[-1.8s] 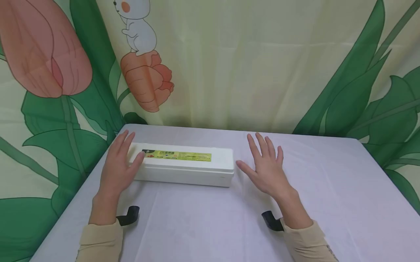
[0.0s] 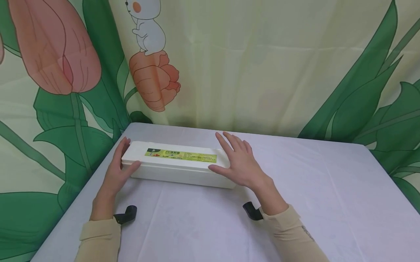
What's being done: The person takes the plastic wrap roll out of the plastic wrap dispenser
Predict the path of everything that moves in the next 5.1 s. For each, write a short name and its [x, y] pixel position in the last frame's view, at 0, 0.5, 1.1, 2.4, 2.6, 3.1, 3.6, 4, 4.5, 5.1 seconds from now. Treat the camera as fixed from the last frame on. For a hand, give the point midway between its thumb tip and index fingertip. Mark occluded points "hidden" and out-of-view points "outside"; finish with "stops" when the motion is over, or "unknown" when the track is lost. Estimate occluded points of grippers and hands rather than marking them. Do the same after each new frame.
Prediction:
white dispenser lid with yellow-green label: [182, 158] [182, 158] [182, 158] [195, 144] [203, 144] [222, 144] [235, 144] [250, 147] [265, 153] [277, 155]
left hand: [134, 149] [134, 153] [138, 156] [139, 153] stops
right hand: [216, 150] [210, 154] [210, 159] [229, 154] [237, 155] [256, 158] [270, 159] [285, 164] [297, 170] [310, 174]

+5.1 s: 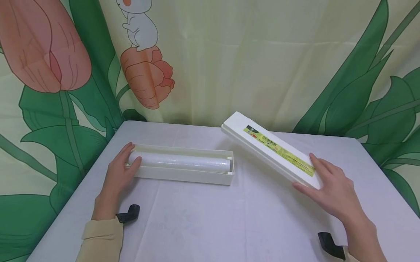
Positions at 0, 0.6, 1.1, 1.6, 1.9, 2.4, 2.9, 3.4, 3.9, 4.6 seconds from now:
white dispenser lid with yellow-green label: [273, 150] [283, 157] [289, 163] [296, 168] [300, 171] [304, 176] [299, 182] [293, 189] stops
right hand: [305, 168] [315, 176] [319, 181] [323, 185] [328, 187] [331, 192] [324, 207] [316, 217] [314, 214] [298, 182]

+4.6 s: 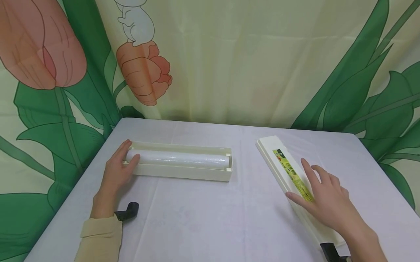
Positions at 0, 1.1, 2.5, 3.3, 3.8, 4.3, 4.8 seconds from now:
right hand: [297, 177] [263, 161] [234, 155] [217, 157] [211, 161] [206, 162] [204, 160]

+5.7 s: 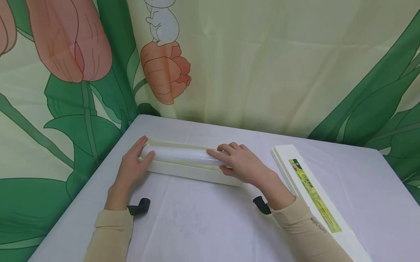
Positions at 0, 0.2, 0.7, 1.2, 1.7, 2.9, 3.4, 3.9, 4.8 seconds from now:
plastic wrap roll: [190, 156] [190, 156] [193, 153] [201, 151] [214, 147] [244, 148] [255, 151] [263, 153] [272, 158]
right hand: [218, 160] [218, 160] [223, 159] [234, 160] [248, 160] [276, 164] [287, 169] [294, 172] [303, 181]

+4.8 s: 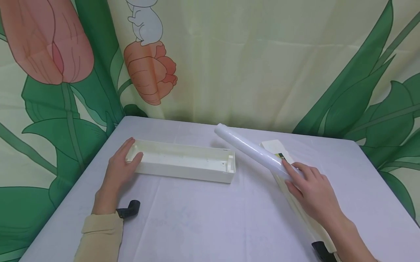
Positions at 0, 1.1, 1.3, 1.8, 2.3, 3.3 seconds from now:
plastic wrap roll: [258, 153] [272, 165] [274, 167] [276, 171] [270, 178] [263, 186]
right hand: [288, 173] [302, 186] [304, 188] [305, 194] [294, 203] [276, 209]

